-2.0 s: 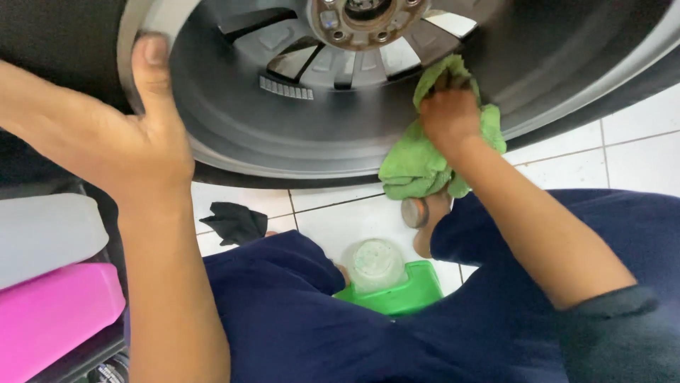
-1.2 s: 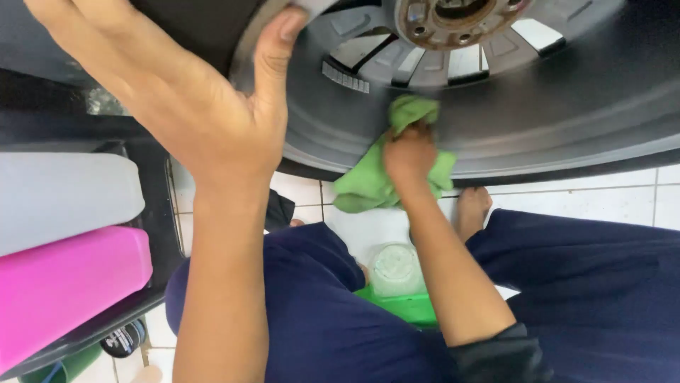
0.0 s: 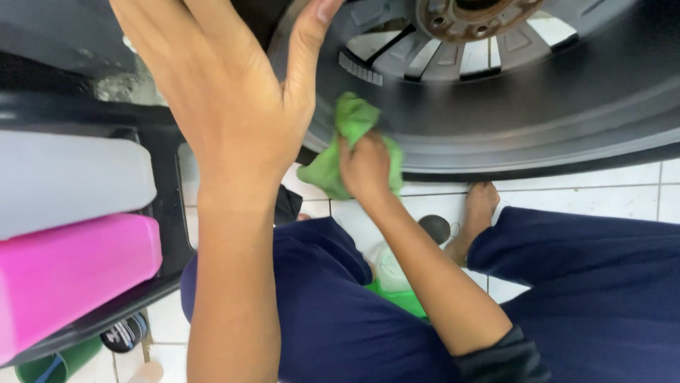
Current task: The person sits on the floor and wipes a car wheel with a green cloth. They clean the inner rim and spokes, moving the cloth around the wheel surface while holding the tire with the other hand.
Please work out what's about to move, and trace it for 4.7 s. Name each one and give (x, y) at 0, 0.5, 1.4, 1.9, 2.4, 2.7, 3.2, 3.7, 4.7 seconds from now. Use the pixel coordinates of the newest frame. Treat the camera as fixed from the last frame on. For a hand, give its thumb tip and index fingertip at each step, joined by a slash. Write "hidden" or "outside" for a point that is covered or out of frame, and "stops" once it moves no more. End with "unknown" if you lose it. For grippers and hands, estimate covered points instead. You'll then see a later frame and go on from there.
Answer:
green microfiber cloth: (345, 147) (378, 161) (436, 175) (479, 166) (544, 161) (545, 142) (542, 143) (526, 150) (445, 161)
left hand: (328, 1)/outside (325, 1)/outside (304, 8)/outside unknown
right hand: (343, 138)/(349, 137) (381, 148)/(389, 144) (429, 171)/(433, 166) (472, 165)/(468, 161) (505, 148)/(506, 136) (542, 121)/(542, 117) (543, 121)/(547, 110) (533, 123)/(531, 115) (421, 139)/(435, 134)

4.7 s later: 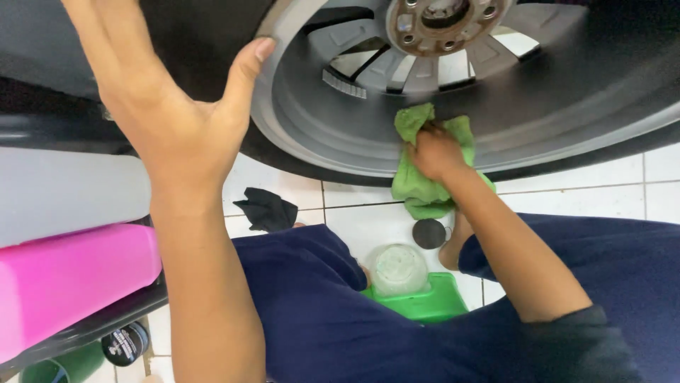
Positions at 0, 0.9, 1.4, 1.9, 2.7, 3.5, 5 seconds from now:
green microfiber cloth: (430, 165) (309, 157) (275, 136) (276, 126) (331, 65) (312, 98) (321, 95)
left hand: (268, 28)/outside (275, 33)/outside (253, 31)/outside (233, 17)/outside (236, 16)/outside (236, 19)/outside (228, 19)/outside
right hand: (407, 144)/(420, 140) (317, 134)/(311, 133) (270, 115)/(268, 98) (281, 87)/(275, 75) (360, 33)/(369, 3) (325, 69)/(328, 38) (328, 69)/(340, 28)

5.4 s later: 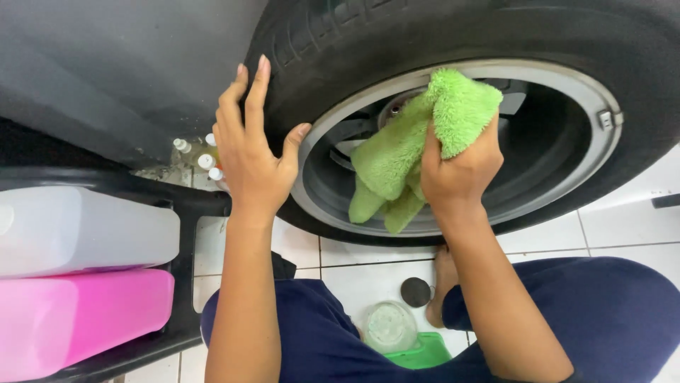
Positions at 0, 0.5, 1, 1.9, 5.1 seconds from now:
green microfiber cloth: (420, 144) (393, 151) (337, 200) (322, 194) (485, 235)
left hand: (305, 119)/(261, 67) (309, 116)/(266, 65) (302, 118)/(261, 78) (287, 122)/(267, 97) unknown
right hand: (427, 124)/(443, 106) (404, 139)/(429, 103) (333, 205)/(332, 199) (328, 194)/(330, 184) (499, 232)/(496, 230)

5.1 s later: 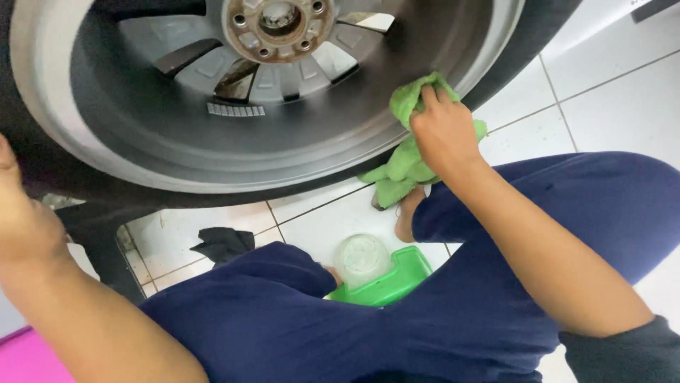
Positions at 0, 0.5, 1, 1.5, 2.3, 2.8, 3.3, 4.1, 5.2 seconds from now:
green microfiber cloth: (416, 140) (398, 162) (375, 161) (371, 155) (299, 170) (279, 181) (331, 172) (316, 179) (247, 171)
right hand: (430, 132)/(427, 131) (395, 156)/(390, 152) (360, 158)/(367, 148) (368, 138)/(374, 127) (290, 149)/(298, 145) (275, 155)/(285, 156) (332, 143)/(348, 137) (308, 153)/(322, 142) (224, 156)/(238, 163)

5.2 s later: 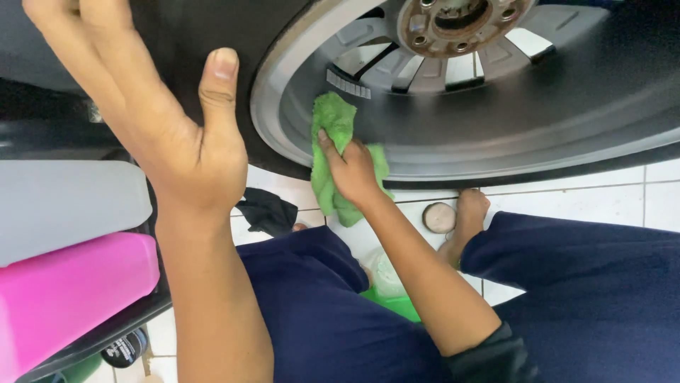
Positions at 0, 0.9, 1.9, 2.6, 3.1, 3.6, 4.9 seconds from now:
green microfiber cloth: (340, 157) (421, 172) (418, 177) (400, 173) (325, 163) (313, 173) (462, 172)
left hand: (219, 56)/outside (220, 58)/outside (205, 63)/outside (221, 53)/outside (206, 65)/outside (199, 67)/outside (195, 62)/(144, 10)
right hand: (327, 136)/(328, 145) (418, 146)/(436, 136) (408, 160)/(424, 146) (390, 145)/(404, 144) (336, 131)/(341, 138) (314, 128)/(314, 128) (464, 154)/(471, 132)

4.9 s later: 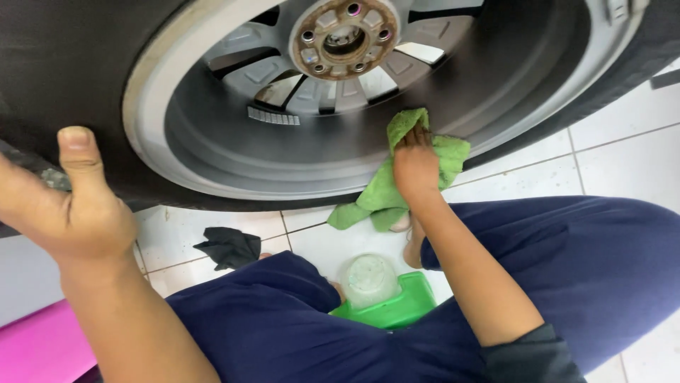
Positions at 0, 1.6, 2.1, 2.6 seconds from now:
green microfiber cloth: (402, 172) (571, 147) (503, 133) (510, 129)
right hand: (399, 156)/(401, 134) (606, 127)/(606, 109) (517, 109)/(571, 83) (507, 112)/(573, 85)

